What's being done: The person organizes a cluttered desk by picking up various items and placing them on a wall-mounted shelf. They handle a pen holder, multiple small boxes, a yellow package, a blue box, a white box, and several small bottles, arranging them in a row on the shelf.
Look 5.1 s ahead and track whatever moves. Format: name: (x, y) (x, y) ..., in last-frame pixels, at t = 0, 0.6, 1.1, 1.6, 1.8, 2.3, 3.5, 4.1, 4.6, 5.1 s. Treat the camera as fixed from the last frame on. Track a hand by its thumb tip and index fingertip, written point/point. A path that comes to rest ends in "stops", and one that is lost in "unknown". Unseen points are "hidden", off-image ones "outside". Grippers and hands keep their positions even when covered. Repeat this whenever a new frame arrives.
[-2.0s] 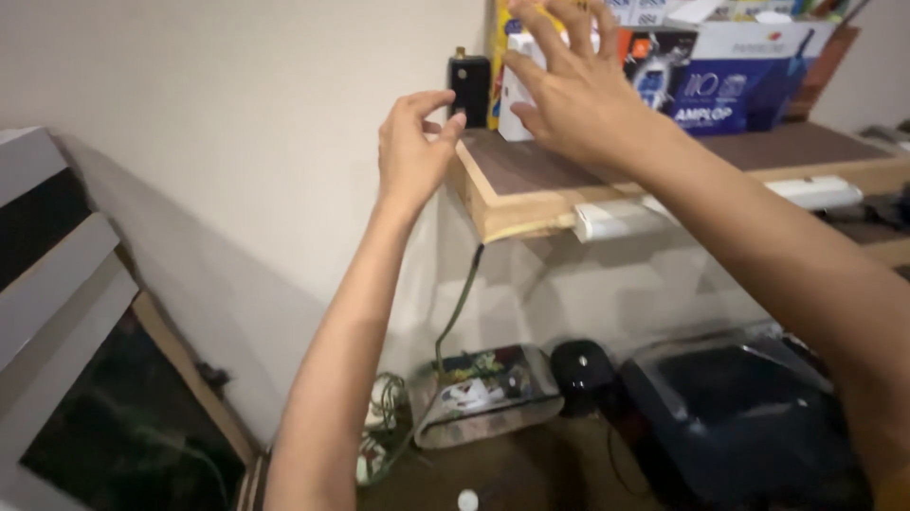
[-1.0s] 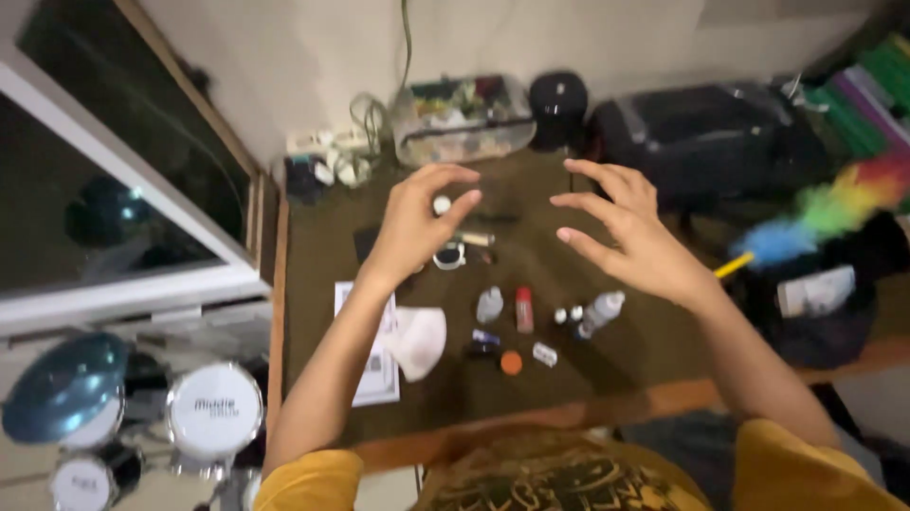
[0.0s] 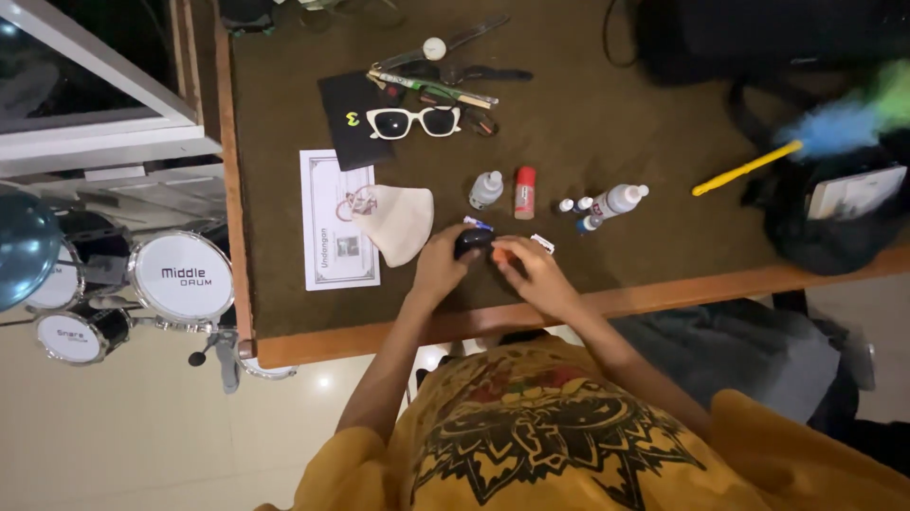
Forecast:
small glossy black oval case: (475, 240) (499, 236) (541, 236) (564, 202) (576, 147) outside hidden hidden hidden hidden
left hand: (478, 252)/(475, 224) (502, 247)/(496, 213) (538, 253)/(528, 214) (548, 221)/(540, 183) (536, 175)/(534, 143) outside unknown
right hand: (500, 265)/(491, 244) (504, 258)/(503, 208) (540, 252)/(540, 217) (564, 212)/(565, 184) (583, 158)/(586, 128) outside unknown

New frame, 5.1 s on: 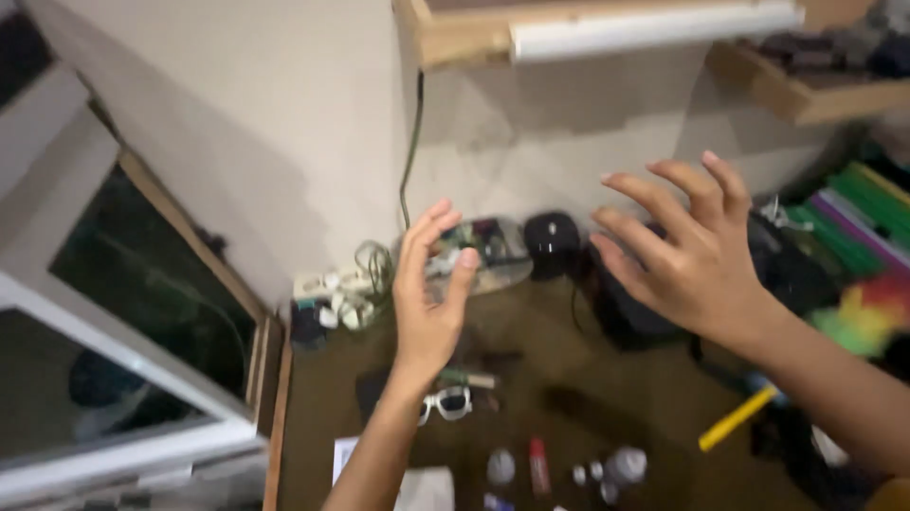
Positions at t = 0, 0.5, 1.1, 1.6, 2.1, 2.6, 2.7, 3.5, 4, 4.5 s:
magenta ink bottle labeled M: (624, 470) (624, 470) (624, 470) (624, 470) (626, 464) (628, 462) (628, 452) (650, 435) (587, 415) (579, 356)
left hand: (468, 252)/(461, 218) (506, 439)/(501, 409) outside/(553, 506) (611, 483)/(613, 450) (627, 486)/(625, 447) (638, 481)/(621, 445) (639, 467)/(614, 434) (652, 474)/(622, 419) (584, 449)/(560, 401) (569, 388)/(549, 339)
right hand: (590, 229)/(604, 222) (658, 431)/(669, 419) outside (665, 488)/(664, 463) (648, 494)/(635, 465) (637, 483)/(620, 445) (636, 485)/(618, 444) (641, 475)/(626, 397) (595, 451)/(577, 390) (584, 384)/(575, 321)

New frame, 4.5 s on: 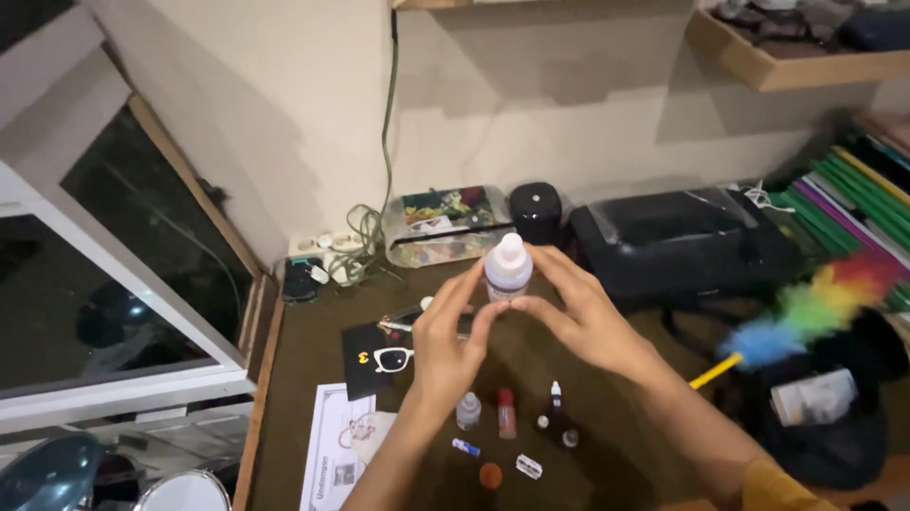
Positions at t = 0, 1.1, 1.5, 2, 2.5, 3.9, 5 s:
magenta ink bottle labeled M: (508, 270) outside outside outside stops
left hand: (503, 304)/(485, 258) outside outside outside outside (458, 378)/(462, 365) (468, 433)/(463, 409)
right hand: (516, 300)/(510, 244) outside outside outside outside (484, 390)/(479, 373) (471, 435)/(470, 403)

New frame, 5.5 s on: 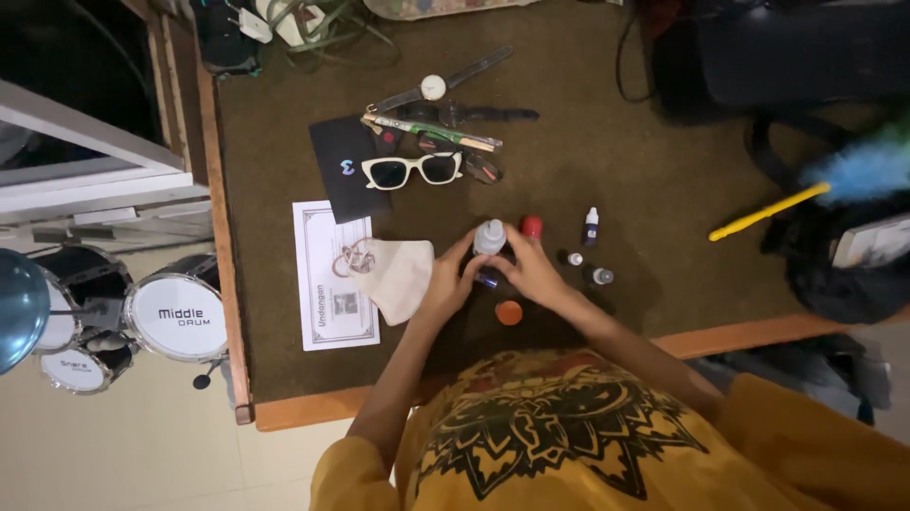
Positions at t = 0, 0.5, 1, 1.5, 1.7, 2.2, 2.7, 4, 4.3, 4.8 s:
black ink bottle labeled K: (489, 240) (504, 214) (601, 147) outside hidden hidden hidden hidden hidden hidden
left hand: (488, 254)/(481, 226) (503, 236)/(491, 200) (581, 182)/(577, 113) outside unknown
right hand: (487, 258)/(488, 226) (497, 236)/(506, 194) (567, 184)/(589, 117) outside unknown

